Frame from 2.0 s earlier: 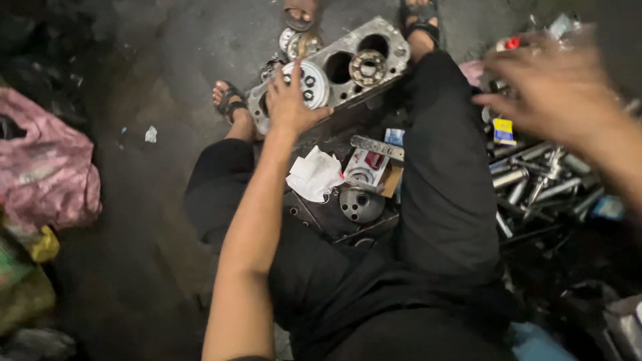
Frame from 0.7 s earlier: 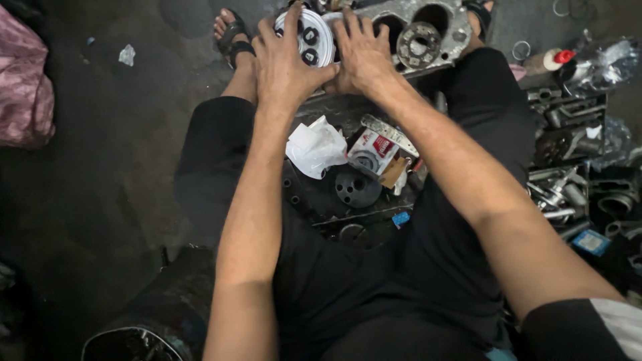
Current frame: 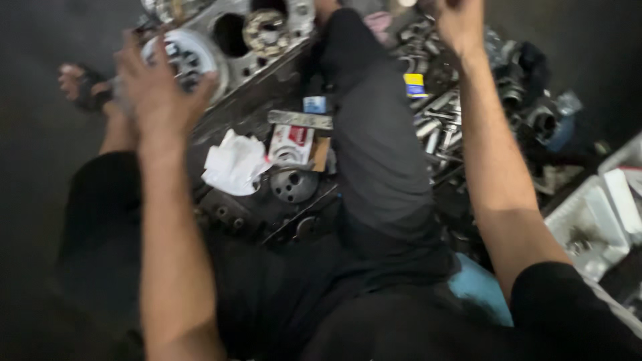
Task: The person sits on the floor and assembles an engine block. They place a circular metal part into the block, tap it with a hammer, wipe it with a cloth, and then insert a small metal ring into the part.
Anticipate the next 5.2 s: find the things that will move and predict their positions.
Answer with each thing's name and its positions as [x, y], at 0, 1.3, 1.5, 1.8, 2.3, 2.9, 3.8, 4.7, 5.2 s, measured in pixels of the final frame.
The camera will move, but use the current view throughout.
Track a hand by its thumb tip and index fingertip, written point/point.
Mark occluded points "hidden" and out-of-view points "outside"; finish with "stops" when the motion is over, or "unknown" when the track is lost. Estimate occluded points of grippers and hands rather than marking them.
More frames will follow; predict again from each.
silver clutch housing: [184, 62] [184, 76] stops
large toothed gear with holes: hidden outside [215, 37] [203, 68] [185, 53] [193, 63] [198, 65] [206, 65] [206, 63]
left hand: [212, 83]/[155, 29] [197, 59]/[197, 31] [172, 48]/[190, 49] [164, 67]/[172, 75] [142, 56]/[152, 58] [154, 65]/[160, 67] [109, 32]/[158, 45] [136, 40]/[165, 58] [141, 40]/[167, 57]
right hand: [443, 8]/[445, 12] outside outside/[207, 20] [210, 11]/[200, 40] [207, 21]/[198, 16] [208, 30]/[206, 26] outside/[208, 9] [202, 8]/[218, 18] [202, 7]/[220, 19]

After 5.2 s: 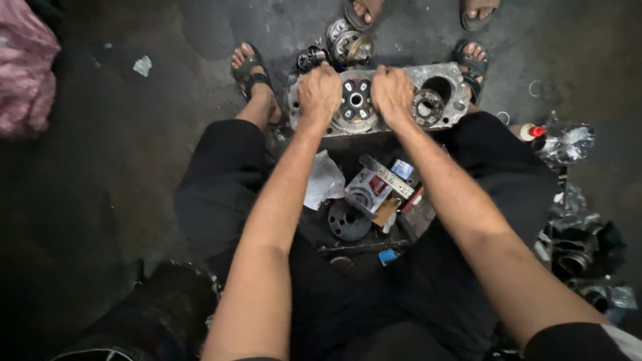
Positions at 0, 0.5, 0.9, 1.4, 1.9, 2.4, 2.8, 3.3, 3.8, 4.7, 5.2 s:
small metal ring plate: [426, 107] [426, 107] [426, 107] [426, 107] [426, 107] [426, 107] [426, 107] [426, 107] [427, 104] [383, 102] [360, 103]
left hand: [325, 61]/[328, 79] [326, 60]/[328, 76] [326, 59]/[328, 77] [326, 58]/[328, 77] [324, 57]/[327, 76] [323, 56]/[326, 79] [324, 55]/[327, 73] [314, 76]/[307, 58] [364, 131]/[343, 68] [393, 137]/[393, 66] [358, 131]/[360, 70]
right hand: [382, 63]/[383, 75] [385, 60]/[385, 69] [385, 59]/[386, 73] [384, 59]/[386, 71] [385, 58]/[384, 69] [384, 58]/[383, 72] [383, 55]/[384, 70] [433, 82]/[438, 77] [401, 121]/[433, 83] [392, 121]/[381, 106] [391, 131]/[403, 113]

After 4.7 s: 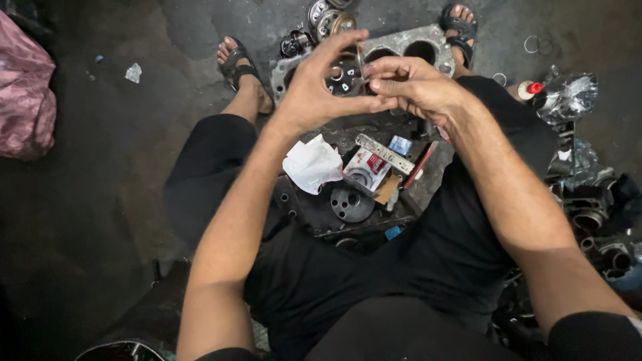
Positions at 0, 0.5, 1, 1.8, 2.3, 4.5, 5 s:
small metal ring plate: [353, 66] [336, 74] stops
left hand: [373, 105]/[363, 31] [343, 107]/[337, 43] [346, 103]/[338, 50] [349, 94]/[322, 58] [349, 94]/[319, 62] [281, 66]/[255, 41] [271, 76]/[239, 43]
right hand: [375, 91]/[362, 78] [378, 103]/[389, 85] [383, 109]/[390, 89] [378, 118]/[383, 96] [378, 119]/[385, 97] unknown

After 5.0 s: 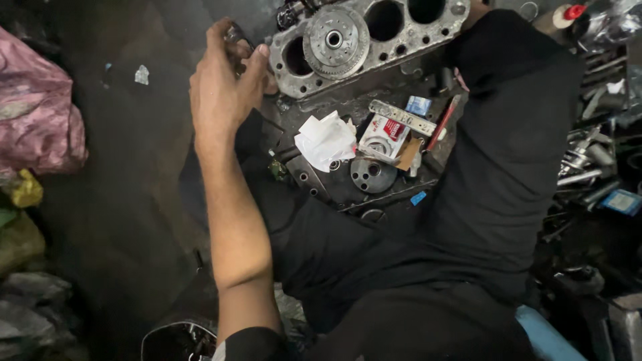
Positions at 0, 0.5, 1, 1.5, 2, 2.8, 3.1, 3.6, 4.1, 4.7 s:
silver clutch housing: [336, 47] [336, 47] [336, 47] [336, 47] [336, 47] [340, 38] [331, 38] [400, 5] [400, 7] [407, 1]
large toothed gear with holes: [335, 40] [335, 40] [335, 40] [335, 40] [335, 40] [341, 34] [335, 35] [405, 1] [404, 2] outside
small metal ring plate: [334, 38] [334, 38] [334, 38] [334, 38] [334, 38] [340, 33] [332, 32] outside [400, 0] hidden
clear plastic packet with red edges: hidden [614, 106] [368, 68] [375, 69] [390, 87] outside outside outside hidden hidden
left hand: [266, 52]/[228, 23] [355, 64]/[362, 71] [339, 43]/[360, 38] [344, 40]/[360, 36] [369, 76]/[384, 72] [361, 69]/outside [345, 63]/outside [413, 37]/outside [407, 33]/outside [426, 14]/outside

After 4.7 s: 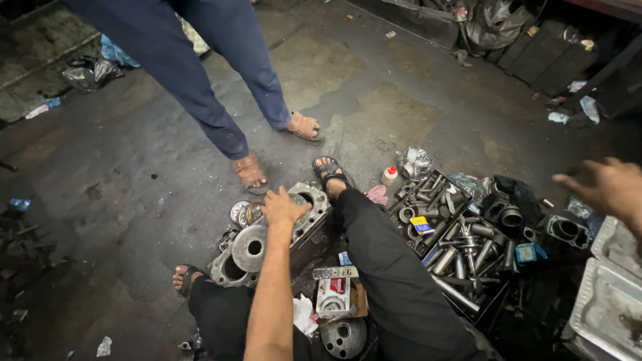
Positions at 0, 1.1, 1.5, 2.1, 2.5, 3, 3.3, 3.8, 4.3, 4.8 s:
small metal ring plate: hidden [254, 257] [264, 263] [257, 271] [255, 270] [261, 269] [265, 269] [263, 269] [266, 266] [272, 262]
crumpled white wrapper: [303, 314] [303, 314] [303, 314] [303, 314] [303, 314] [303, 314] [303, 314] [303, 314] outside hidden
left hand: [310, 207]/[280, 189] [237, 253]/[240, 247] [256, 266]/[249, 261] [250, 272]/[240, 274] [251, 268]/[237, 272] [256, 269]/[240, 270] [257, 272]/[242, 272] [257, 272]/[243, 272] [258, 269]/[249, 268] [261, 268]/[256, 264]
right hand: [546, 189]/[562, 182] [264, 233]/[260, 236] [264, 253]/[267, 250] [306, 262]/[309, 253] [324, 259]/[331, 254] [369, 297]/[375, 284] [377, 299]/[384, 290] [335, 275]/[338, 269] outside [268, 359]/[254, 338]

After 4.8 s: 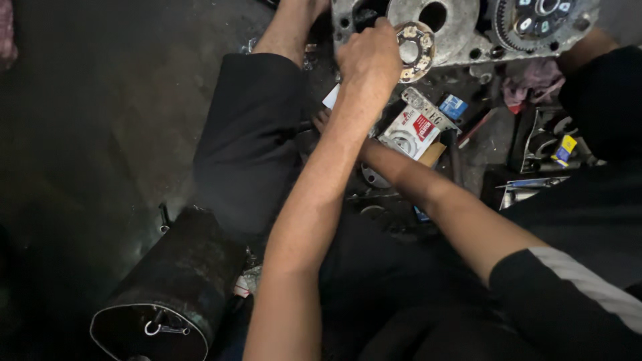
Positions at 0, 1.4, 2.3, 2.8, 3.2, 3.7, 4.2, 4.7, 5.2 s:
small metal ring plate: [409, 52] [389, 30] [389, 31] [387, 31] [384, 19] [383, 30] [384, 31] [384, 32] [377, 31]
ball-peen hammer: hidden [478, 162] [458, 39] [444, 46] [445, 44] [444, 38] [428, 45] [425, 50] [436, 40]
left hand: [385, 45]/[381, 30] [382, 32]/[370, 40] [372, 32]/[359, 43] [370, 29]/[357, 40] [381, 18]/[374, 18] [383, 23]/[374, 14] [380, 24]/[373, 24] [379, 26]/[374, 26] [372, 21]/outside
right hand: [308, 135]/[304, 104] [476, 193]/[467, 164] [448, 75]/[463, 39] [437, 82]/[455, 47] [438, 77]/[457, 45] [433, 71]/[453, 30] [428, 75]/[446, 39] [422, 78]/[439, 43] [431, 73]/[452, 39]

